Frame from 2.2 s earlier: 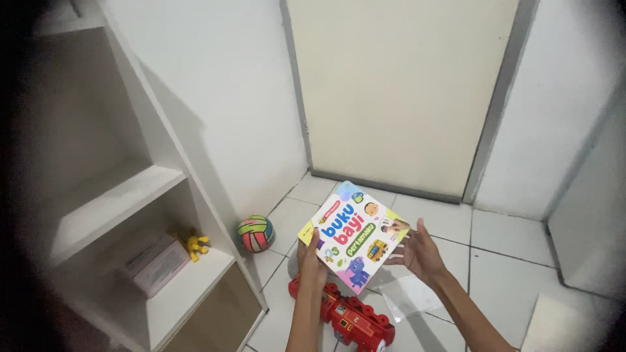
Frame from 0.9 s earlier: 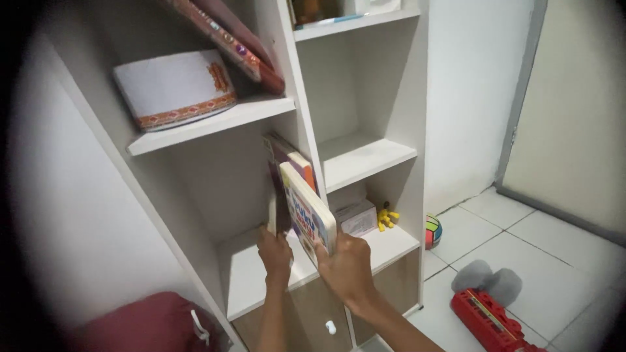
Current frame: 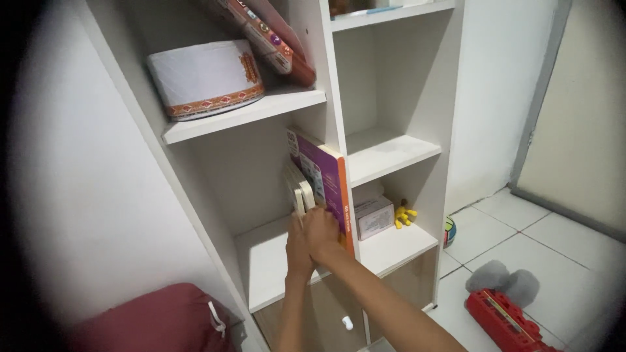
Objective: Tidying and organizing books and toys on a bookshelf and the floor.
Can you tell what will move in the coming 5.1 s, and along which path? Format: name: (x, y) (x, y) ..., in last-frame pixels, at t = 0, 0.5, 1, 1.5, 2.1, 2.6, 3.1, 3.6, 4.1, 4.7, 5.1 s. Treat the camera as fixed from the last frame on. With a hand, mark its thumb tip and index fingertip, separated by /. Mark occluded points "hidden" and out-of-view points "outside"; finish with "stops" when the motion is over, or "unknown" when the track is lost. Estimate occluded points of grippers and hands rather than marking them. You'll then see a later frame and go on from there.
white 'buku bayi' board book: (306, 196) (305, 201) (304, 207) (320, 211) stops
small magenta board book: (296, 200) (297, 204) (292, 212) (324, 213) stops
left hand: (321, 228)/(304, 212) (325, 241)/(307, 209) (308, 237)/(284, 215) (399, 212)/(384, 200) (600, 237)/outside outside outside outside outside outside outside
right hand: (306, 215)/(313, 222) (299, 247)/(295, 219) (331, 253)/(329, 247) (425, 226)/(418, 209) (609, 247)/(616, 227) outside outside outside outside outside outside

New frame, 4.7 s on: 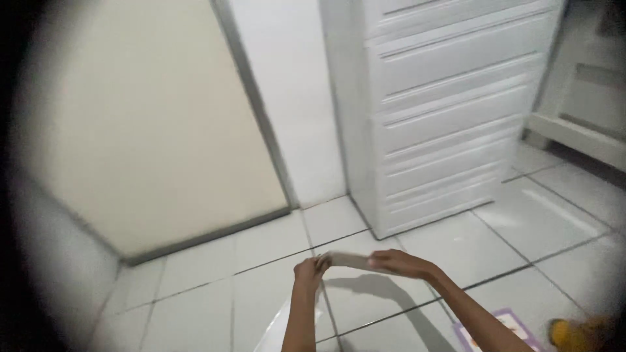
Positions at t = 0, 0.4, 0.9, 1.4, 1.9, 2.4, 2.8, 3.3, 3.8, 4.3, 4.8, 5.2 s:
thin green notebook: (350, 261) (266, 298) outside hidden hidden hidden hidden hidden hidden hidden hidden hidden
left hand: (317, 255)/(322, 255) (218, 257)/(225, 259) unknown
right hand: (368, 264)/(371, 268) (288, 283)/(271, 276) outside unknown

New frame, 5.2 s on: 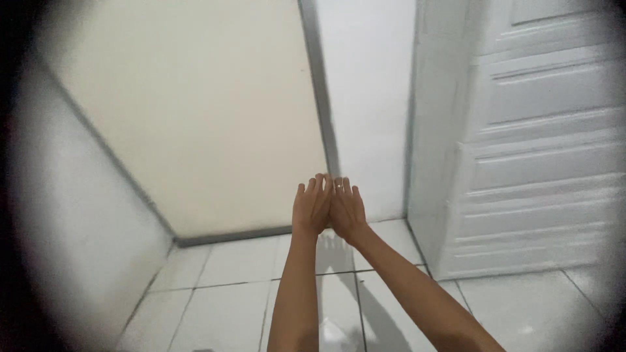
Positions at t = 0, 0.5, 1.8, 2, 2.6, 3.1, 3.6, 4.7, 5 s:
left hand: (326, 206)/(324, 175) (488, 188)/(503, 161) outside outside outside outside outside outside outside
right hand: (328, 217)/(332, 182) (504, 197)/(507, 172) outside outside outside outside outside outside outside

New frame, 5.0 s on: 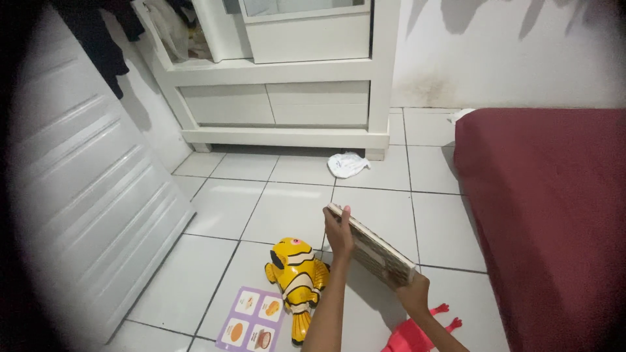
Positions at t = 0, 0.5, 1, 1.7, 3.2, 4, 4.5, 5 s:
yellow and blue plaid notebook: (372, 246) (365, 239) (306, 222) (167, 267) outside outside outside hidden
left hand: (347, 207)/(332, 203) (332, 192)/(325, 192) (293, 215)/(281, 200) (162, 258)/(150, 260) outside outside outside unknown
right hand: (389, 275)/(396, 276) (404, 258)/(405, 263) (337, 219)/(344, 215) (220, 246)/(222, 233) outside outside outside unknown

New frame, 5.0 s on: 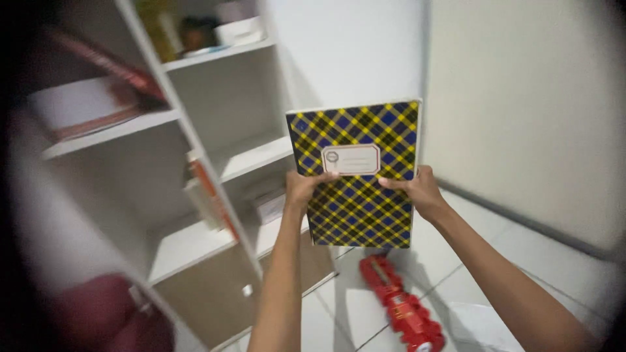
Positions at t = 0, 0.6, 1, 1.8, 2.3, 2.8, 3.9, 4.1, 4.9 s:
white 'buku bayi' board book: (207, 203) (207, 203) (207, 203) (210, 199) (208, 201) (202, 198) (190, 192) stops
thin green notebook: hidden hidden (211, 193) (214, 191) (210, 193) (203, 189) (191, 181) stops
yellow and blue plaid notebook: (357, 176) (243, 199) (251, 188) (258, 192) (236, 190) (213, 160) (209, 150) (209, 146) (203, 141)
small magenta board book: (200, 207) (200, 207) (200, 207) (201, 201) (196, 202) (186, 198) (129, 222) stops
purple book with orange spine: (212, 196) (212, 196) (212, 196) (215, 187) (209, 191) (199, 180) (186, 174) stops
left hand: (335, 178)/(325, 172) (206, 188)/(202, 188) (226, 214)/(208, 205) (242, 225)/(209, 208) (244, 227)/(211, 207) (248, 226)/(208, 205) (234, 231)/(214, 206) (229, 224)/(217, 206) (234, 252)/(220, 216)
right hand: (381, 183)/(386, 179) (250, 210)/(260, 216) (255, 198)/(269, 207) (262, 204)/(271, 207) (239, 206)/(248, 207) (210, 192)/(222, 174) (215, 220)/(218, 186) (220, 223)/(220, 187) (220, 224)/(204, 201)

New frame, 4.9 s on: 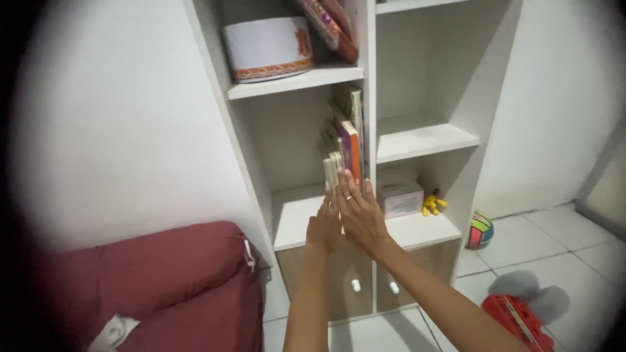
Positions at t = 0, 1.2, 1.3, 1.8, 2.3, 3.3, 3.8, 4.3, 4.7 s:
white 'buku bayi' board book: (335, 168) (293, 212) (296, 212) (306, 196) (309, 193) (320, 166) (324, 162) stops
thin green notebook: (340, 156) (301, 192) (305, 190) (310, 184) (317, 181) (329, 151) (330, 147) stops
small magenta board book: (328, 174) (328, 174) (328, 174) (328, 174) (328, 174) (328, 174) (293, 200) stops
left hand: (347, 240)/(341, 199) (304, 202)/(282, 229) (310, 203)/(283, 225) (324, 199)/(292, 200) (325, 199)/(293, 189) (307, 211)/(284, 203) (312, 201)/(269, 205) (324, 209)/(275, 196) (297, 214)/(292, 207)
right hand: (348, 211)/(338, 182) (335, 215)/(334, 199) (327, 221)/(331, 205) (332, 215)/(339, 200) (345, 201)/(349, 191) (338, 209)/(327, 184) (334, 212)/(329, 188) (335, 217)/(338, 195) (340, 211)/(339, 205)

